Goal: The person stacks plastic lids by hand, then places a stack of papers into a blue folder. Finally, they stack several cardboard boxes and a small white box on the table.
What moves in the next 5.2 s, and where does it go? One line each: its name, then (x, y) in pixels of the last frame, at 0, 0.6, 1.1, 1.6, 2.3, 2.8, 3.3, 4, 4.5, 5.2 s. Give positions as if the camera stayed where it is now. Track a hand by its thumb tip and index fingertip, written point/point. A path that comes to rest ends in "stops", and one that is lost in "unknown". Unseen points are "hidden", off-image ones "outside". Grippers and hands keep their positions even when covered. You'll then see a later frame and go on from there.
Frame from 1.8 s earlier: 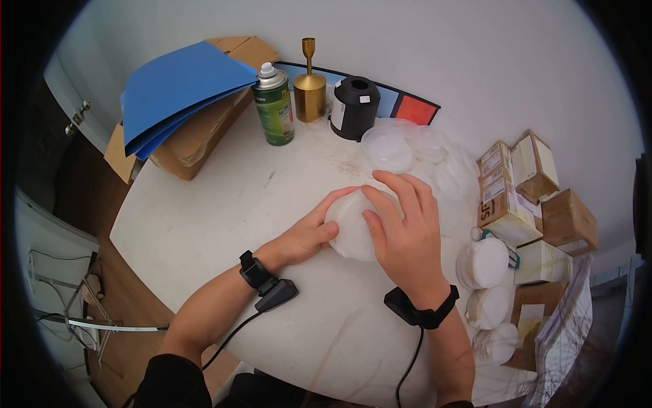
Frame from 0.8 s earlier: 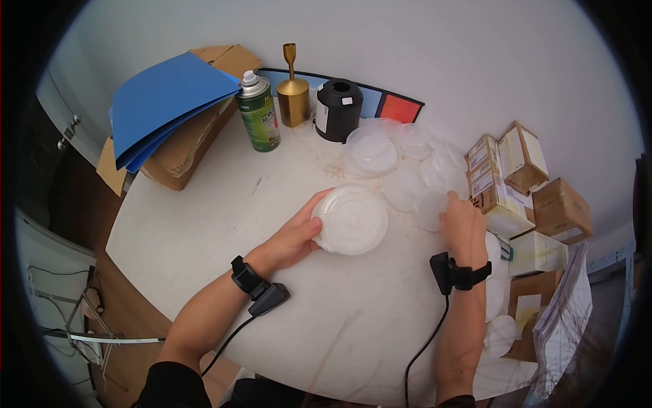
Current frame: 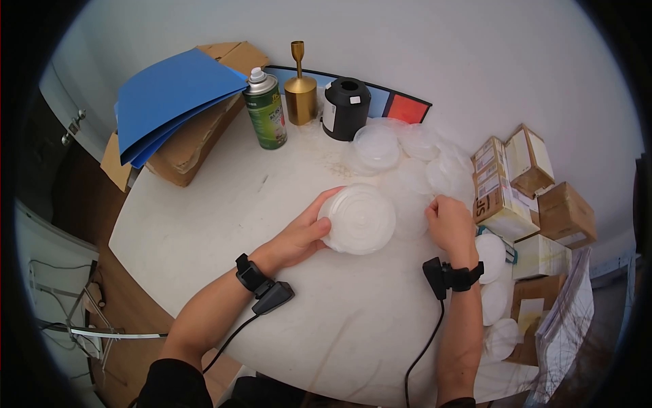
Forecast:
clear round plastic lid: (410, 216) (405, 200) (364, 223) (359, 229) (349, 222) hidden hidden hidden hidden hidden
clear round plastic lid: hidden hidden hidden hidden (414, 209) (413, 211) (412, 213) (408, 195) (363, 226) (352, 221)
left hand: (328, 218)/(348, 189) (332, 225)/(350, 189) (323, 225)/(350, 189) (330, 230)/(355, 191) (332, 235)/(347, 196) (327, 224)/(349, 191) (318, 206)/(351, 188) (328, 223)/(346, 188) stops
right hand: (430, 210)/(434, 212) (436, 183)/(436, 180) (397, 208)/(394, 191) (389, 210)/(389, 195) (310, 255)/(323, 196) (398, 190)/(420, 157) (413, 216)/(429, 204) (428, 187)/(438, 172) (377, 212)/(386, 196) (333, 238)/(344, 184)

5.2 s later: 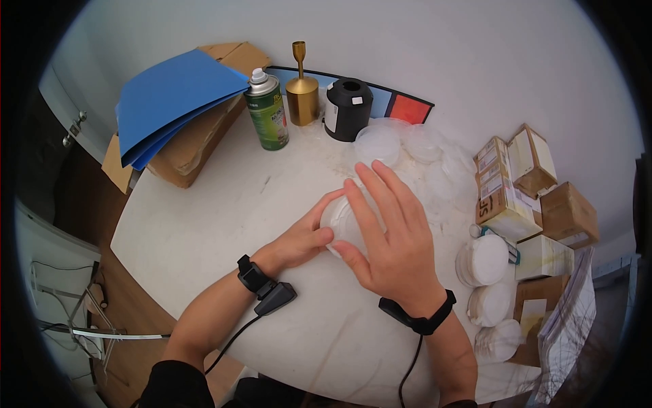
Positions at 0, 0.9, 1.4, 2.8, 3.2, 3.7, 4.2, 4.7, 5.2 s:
stack of translucent plastic lids: (351, 225) (357, 225) (357, 221) (354, 220) (349, 224) (354, 215) (340, 194) (351, 209) (358, 224)
clear round plastic lid: (445, 181) (443, 182) (408, 223) (359, 219) (352, 222) hidden hidden hidden hidden
clear round plastic lid: hidden (393, 189) (393, 189) (393, 189) (393, 189) (393, 189) (393, 192) (425, 175) (373, 224)
left hand: (330, 229)/(351, 191) (328, 228)/(352, 194) (330, 227)/(350, 191) (327, 225)/(347, 188) (326, 233)/(346, 193) (321, 216)/(354, 191) (305, 188)/(337, 177) (313, 205)/(350, 188) (321, 225)/(353, 194)
right hand: (336, 240)/(347, 186) (441, 200)/(447, 175) (432, 206)/(435, 202) (361, 218)/(373, 177) (315, 258)/(325, 194) (392, 202)/(411, 148) (390, 207)/(413, 172) (437, 193)/(437, 178) (389, 222)/(393, 204)

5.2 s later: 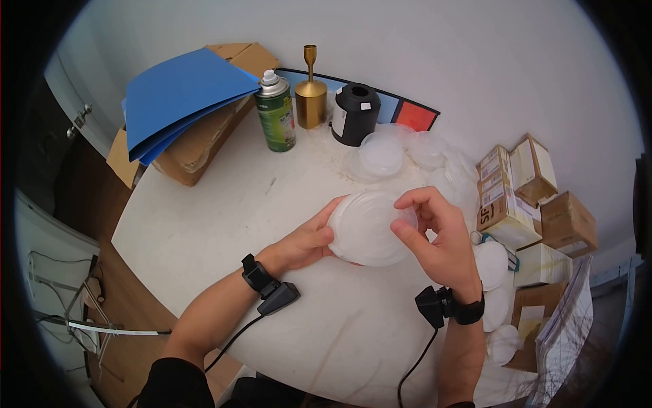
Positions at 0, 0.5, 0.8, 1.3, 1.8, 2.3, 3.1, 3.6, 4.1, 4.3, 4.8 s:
stack of translucent plastic lids: (364, 227) (363, 231) (364, 231) (364, 232) (357, 232) (345, 197) (351, 202) (341, 191) (364, 233) stops
clear round plastic lid: (379, 227) (371, 233) (372, 233) (368, 232) (359, 230) hidden hidden hidden hidden hidden hidden
clear round plastic lid: (402, 197) (402, 197) (402, 197) (402, 197) (402, 197) (398, 196) (396, 226) (400, 202) (415, 205) (384, 242) (374, 240)
left hand: (330, 227)/(359, 198) (329, 232)/(360, 200) (331, 231)/(361, 199) (332, 230)/(362, 201) (334, 231)/(351, 201) (313, 196)/(345, 182) (322, 203)/(345, 183) (312, 190)/(337, 176) (337, 234)/(360, 196) (337, 238)/(363, 198) (340, 240)/(365, 198)
right hand: (395, 227)/(400, 209) (388, 231)/(385, 204) (388, 229)/(385, 199) (385, 235)/(380, 204) (323, 261)/(335, 199) (409, 216)/(404, 206) (418, 215)/(422, 216) (421, 203)/(418, 194) (441, 208)/(445, 197) (400, 237)/(409, 216) (388, 237)/(391, 209)

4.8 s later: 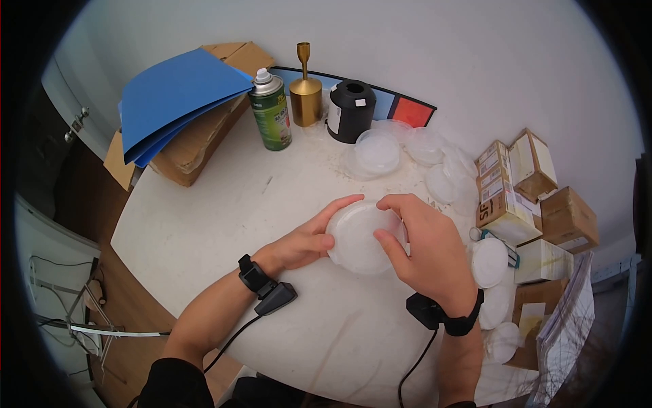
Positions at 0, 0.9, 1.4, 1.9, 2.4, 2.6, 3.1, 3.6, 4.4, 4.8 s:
stack of translucent plastic lids: (362, 236) (345, 222) (320, 183) (331, 164) (340, 163) (334, 166) (331, 168) (337, 169) (312, 146) (324, 155)
clear round plastic lid: (370, 239) (348, 224) hidden hidden hidden hidden hidden hidden hidden hidden
clear round plastic lid: (377, 152) (377, 152) (378, 149) (393, 155) (409, 116) (393, 135) (370, 123) (351, 168) (312, 156) hidden
left hand: (335, 239)/(361, 196) (328, 217)/(347, 197) (287, 172)/(318, 167) (304, 144)/(331, 152) (312, 143)/(339, 150) (302, 144)/(333, 155) (306, 143)/(332, 153) (310, 145)/(337, 157) (283, 144)/(311, 151) (293, 136)/(326, 145)
right hand: (384, 235)/(386, 207) (323, 239)/(329, 193) (400, 142)/(408, 143) (413, 148)/(413, 151) (419, 133)/(418, 131) (422, 133)/(414, 120) (393, 129)/(402, 113) (359, 137)/(365, 137) (309, 117)/(322, 94) (415, 119)/(432, 111)

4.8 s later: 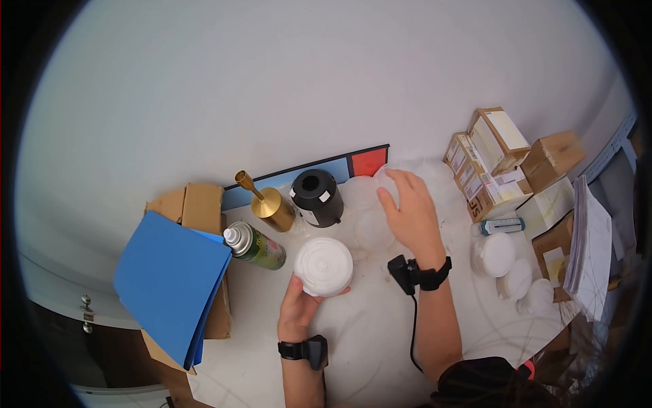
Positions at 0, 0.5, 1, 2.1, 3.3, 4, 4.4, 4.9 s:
stack of translucent plastic lids: (323, 266) (324, 265) (327, 266) (333, 282) (310, 265) (313, 259) stops
clear round plastic lid: (395, 184) (388, 208) (390, 231) (390, 231) (390, 231) (390, 231) hidden hidden
clear round plastic lid: hidden hidden (438, 183) (335, 278) hidden hidden hidden hidden
clear round plastic lid: hidden (371, 269) (371, 269) (371, 269) (371, 269) (372, 287) (350, 247) (378, 271)
left hand: (292, 274)/(317, 250) (296, 273)/(316, 251) (299, 273)/(317, 250) (307, 288)/(325, 250) (275, 281)/(301, 247) (284, 269)/(302, 247) stops
right hand: (380, 193)/(390, 170) (400, 237)/(402, 221) (438, 187)/(444, 174) (329, 271)/(326, 262) (387, 248)/(386, 240) (397, 266)/(397, 263) (367, 236)/(359, 227) (383, 291)/(385, 255)

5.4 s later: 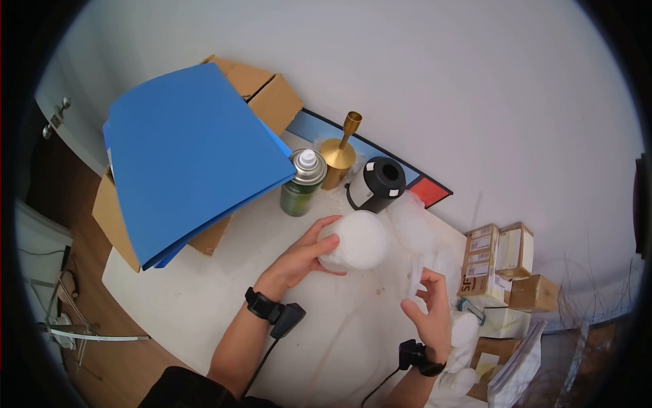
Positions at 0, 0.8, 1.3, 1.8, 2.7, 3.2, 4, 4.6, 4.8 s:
stack of translucent plastic lids: (354, 241) (354, 247) (357, 254) (360, 254) (357, 243) (359, 252) (359, 252) (359, 262) (361, 261)
clear round plastic lid: (415, 279) (412, 239) (376, 252) (366, 253) hidden hidden hidden hidden hidden
clear round plastic lid: hidden hidden hidden (442, 238) (418, 240) (392, 243) (388, 245) (395, 230) (398, 231)
left hand: (338, 234)/(342, 219) (342, 239)/(346, 222) (344, 246)/(352, 226) (337, 244)/(347, 227) (339, 237)/(346, 224) (335, 237)/(350, 229) (339, 240)/(350, 230) (347, 253)/(348, 233) (349, 255)/(352, 233)
right hand: (399, 301)/(417, 276) (421, 242)/(424, 233) (384, 253)/(393, 233) (357, 249)/(374, 216) (400, 260)/(408, 249) (403, 263)/(405, 255) (402, 266)/(405, 264) (393, 247)/(410, 236) (398, 244)/(418, 225)

